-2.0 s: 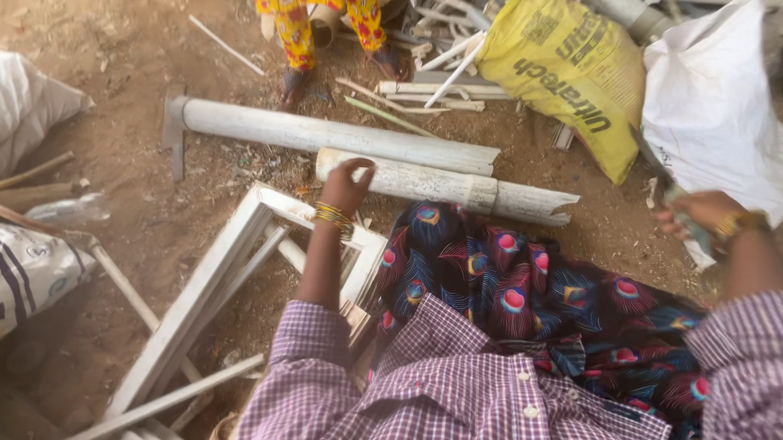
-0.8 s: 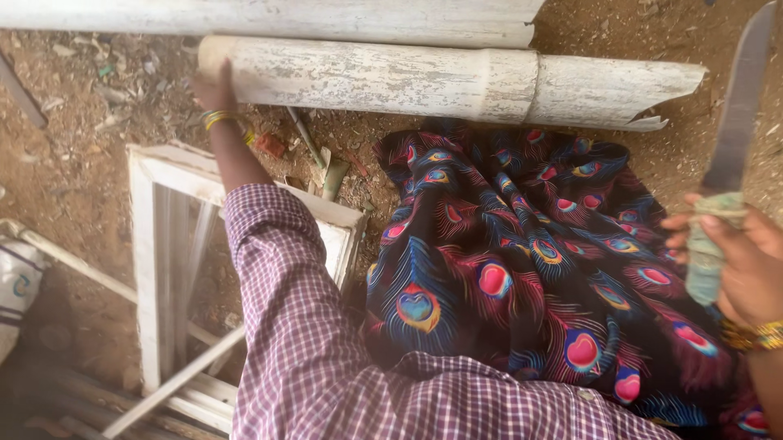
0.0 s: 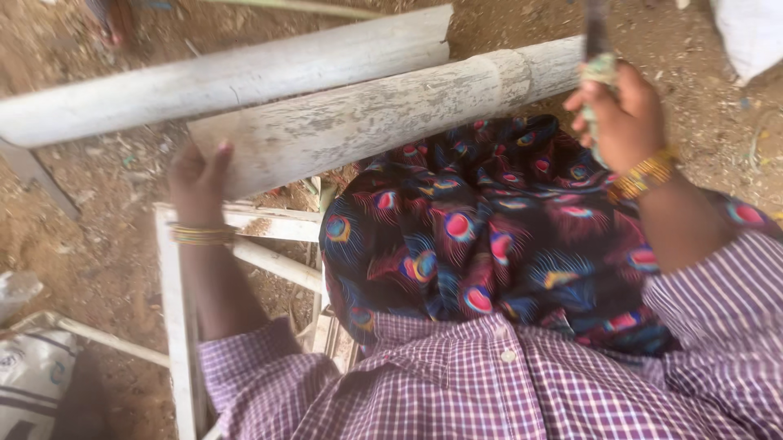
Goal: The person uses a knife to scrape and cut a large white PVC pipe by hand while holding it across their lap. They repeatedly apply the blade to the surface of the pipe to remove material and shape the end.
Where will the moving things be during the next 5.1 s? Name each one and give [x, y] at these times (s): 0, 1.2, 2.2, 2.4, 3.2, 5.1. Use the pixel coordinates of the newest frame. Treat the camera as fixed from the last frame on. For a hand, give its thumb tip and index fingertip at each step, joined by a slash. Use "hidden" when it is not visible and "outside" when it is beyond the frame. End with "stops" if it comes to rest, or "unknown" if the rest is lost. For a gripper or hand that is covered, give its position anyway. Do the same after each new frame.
weathered white PVC pipe with a broken end: [398, 110] [421, 49] [403, 67] [390, 68] [419, 71] hidden
knife with a cloth-wrapped handle: [596, 49] [503, 85] [504, 129] [463, 128] [540, 122] hidden
left hand: [226, 141]/[226, 133] [308, 47]/[307, 60] [282, 76]/[268, 77] [288, 82]/[254, 72] [322, 82]/[306, 115] unknown
right hand: [586, 82]/[581, 74] [509, 107]/[511, 114] [495, 150]/[502, 142] [481, 154]/[486, 149] [526, 117]/[523, 140] unknown

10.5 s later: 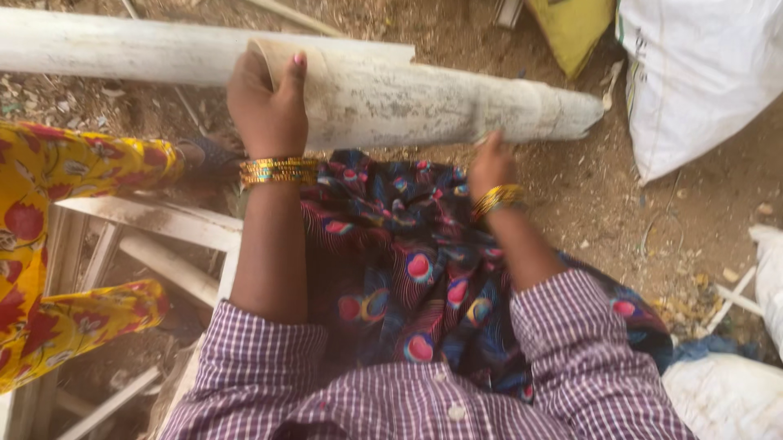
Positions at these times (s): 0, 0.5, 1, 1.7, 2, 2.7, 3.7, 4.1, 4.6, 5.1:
weathered white PVC pipe with a broken end: [431, 104] [442, 110] [445, 101] [445, 88] [445, 79] [438, 83] [452, 90] [449, 86] stops
knife with a cloth-wrapped handle: [480, 125] [511, 127] [516, 126] [485, 111] [472, 112] [455, 108] [482, 117] [489, 105] [487, 101] [512, 108]
left hand: [301, 57]/[289, 63] [317, 65]/[299, 50] [335, 68]/[307, 82] [326, 63]/[291, 94] [328, 57]/[284, 93] [328, 57]/[302, 46] [337, 60]/[315, 77] [332, 58]/[298, 90] stops
right hand: [476, 152]/[486, 140] [501, 139]/[511, 131] [504, 149]/[519, 139] [482, 131]/[471, 138] [465, 138]/[456, 150] [457, 130]/[453, 142] [471, 129]/[462, 135] [490, 122]/[479, 129] [492, 132]/[482, 132] [513, 121]/[502, 127]

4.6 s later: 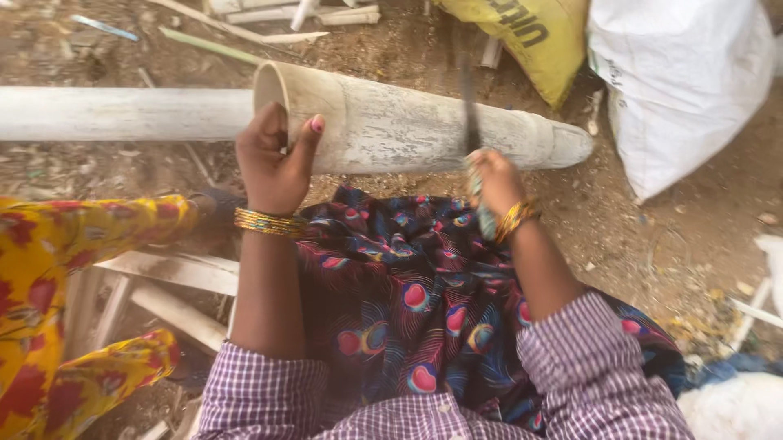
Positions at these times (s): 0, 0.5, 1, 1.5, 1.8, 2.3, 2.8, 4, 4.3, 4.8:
weathered white PVC pipe with a broken end: [426, 130] [422, 133] [418, 124] [421, 132] [433, 132] [452, 128] [447, 129] [465, 130] [460, 133] [468, 125]
knife with a cloth-wrapped handle: [472, 137] [498, 140] [529, 134] [517, 142] [457, 152] [475, 139] [474, 135] [409, 140] [489, 129] [504, 123]
left hand: [318, 115]/[286, 146] [317, 114]/[286, 144] [322, 107]/[295, 138] [322, 116]/[294, 138] [326, 110]/[295, 138] [338, 109]/[309, 141] [338, 114]/[312, 143] [341, 111]/[313, 142] [344, 115]/[319, 147] [358, 123]/[328, 154]
right hand: [480, 165]/[471, 165] [501, 153]/[492, 159] [520, 141]/[512, 147] [511, 141]/[503, 153] [473, 164]/[469, 168] [476, 162]/[469, 167] [474, 155]/[466, 159] [427, 162]/[422, 168] [483, 133]/[472, 141] [500, 134]/[487, 137]

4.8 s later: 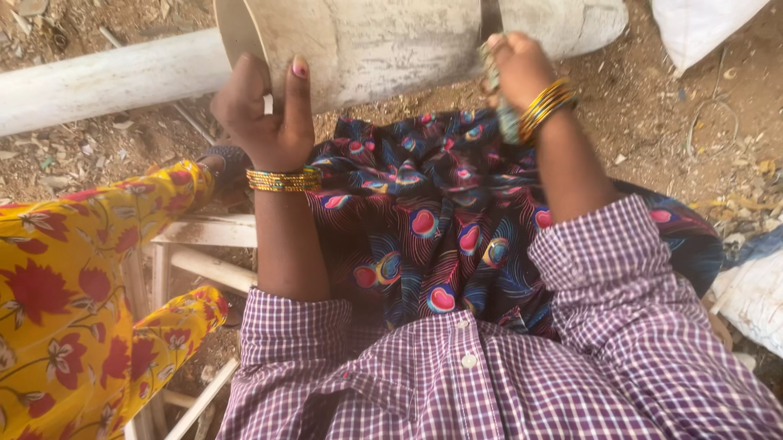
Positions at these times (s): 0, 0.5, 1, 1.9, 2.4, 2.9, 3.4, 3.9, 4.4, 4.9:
weathered white PVC pipe with a broken end: [434, 37] [436, 35] [437, 43] [430, 50] [420, 56] [414, 59] [413, 60] [416, 61] [414, 57] [407, 58]
knife with a cloth-wrapped handle: [491, 24] [498, 32] [501, 38] [499, 37] [481, 45] [472, 50] [454, 55] [458, 60] [461, 64] [471, 55]
left hand: [295, 58]/[271, 104] [294, 55]/[269, 100] [284, 53]/[266, 98] [273, 43]/[256, 87] [265, 36]/[252, 75] [253, 34]/[256, 50] [251, 33]/[250, 60] [251, 31]/[247, 69] [246, 28]/[235, 71] [242, 30]/[245, 56]
right hand: [487, 41]/[472, 48] [487, 48]/[477, 62] [498, 50]/[484, 60] [493, 53]/[485, 58] [477, 56]/[476, 69] [465, 61]/[466, 70] [451, 78]/[447, 83] [455, 71]/[455, 86] [468, 76]/[464, 85] [450, 82]/[442, 89]

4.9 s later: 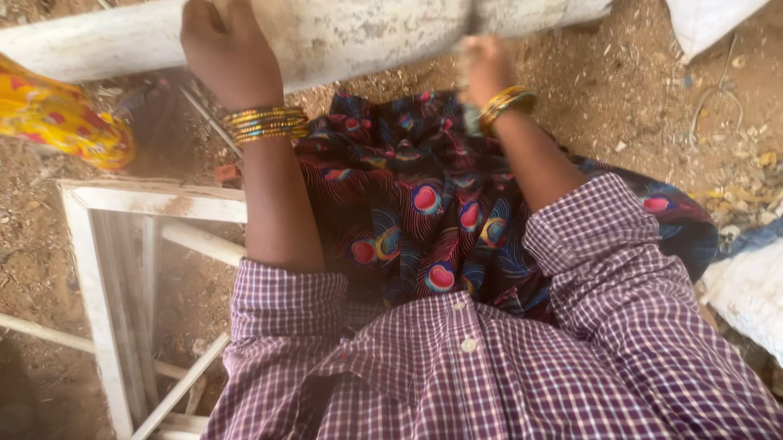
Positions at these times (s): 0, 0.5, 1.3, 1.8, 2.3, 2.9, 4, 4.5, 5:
weathered white PVC pipe with a broken end: [404, 24] [413, 29] [399, 39] [394, 41] [396, 42] [404, 40] [395, 46] [388, 46] [372, 47]
knife with a cloth-wrapped handle: [471, 24] [396, 63] [486, 24] [475, 30] [461, 30] [481, 32] [474, 31] [455, 32] [448, 30]
left hand: outside/[233, 20] outside/[235, 22] outside/[242, 30] [234, 0]/[236, 30] [237, 3]/[235, 35] [275, 37]/[238, 2] [273, 34]/[238, 24] [276, 36]/[240, 24] [277, 29]/[246, 18]
right hand: [449, 53]/[441, 62] [422, 72]/[420, 79] [474, 39]/[472, 49] [464, 37]/[466, 53] [455, 47]/[452, 54] [467, 42]/[466, 50] [459, 44]/[460, 46] [444, 40]/[440, 44] [433, 43]/[432, 47]

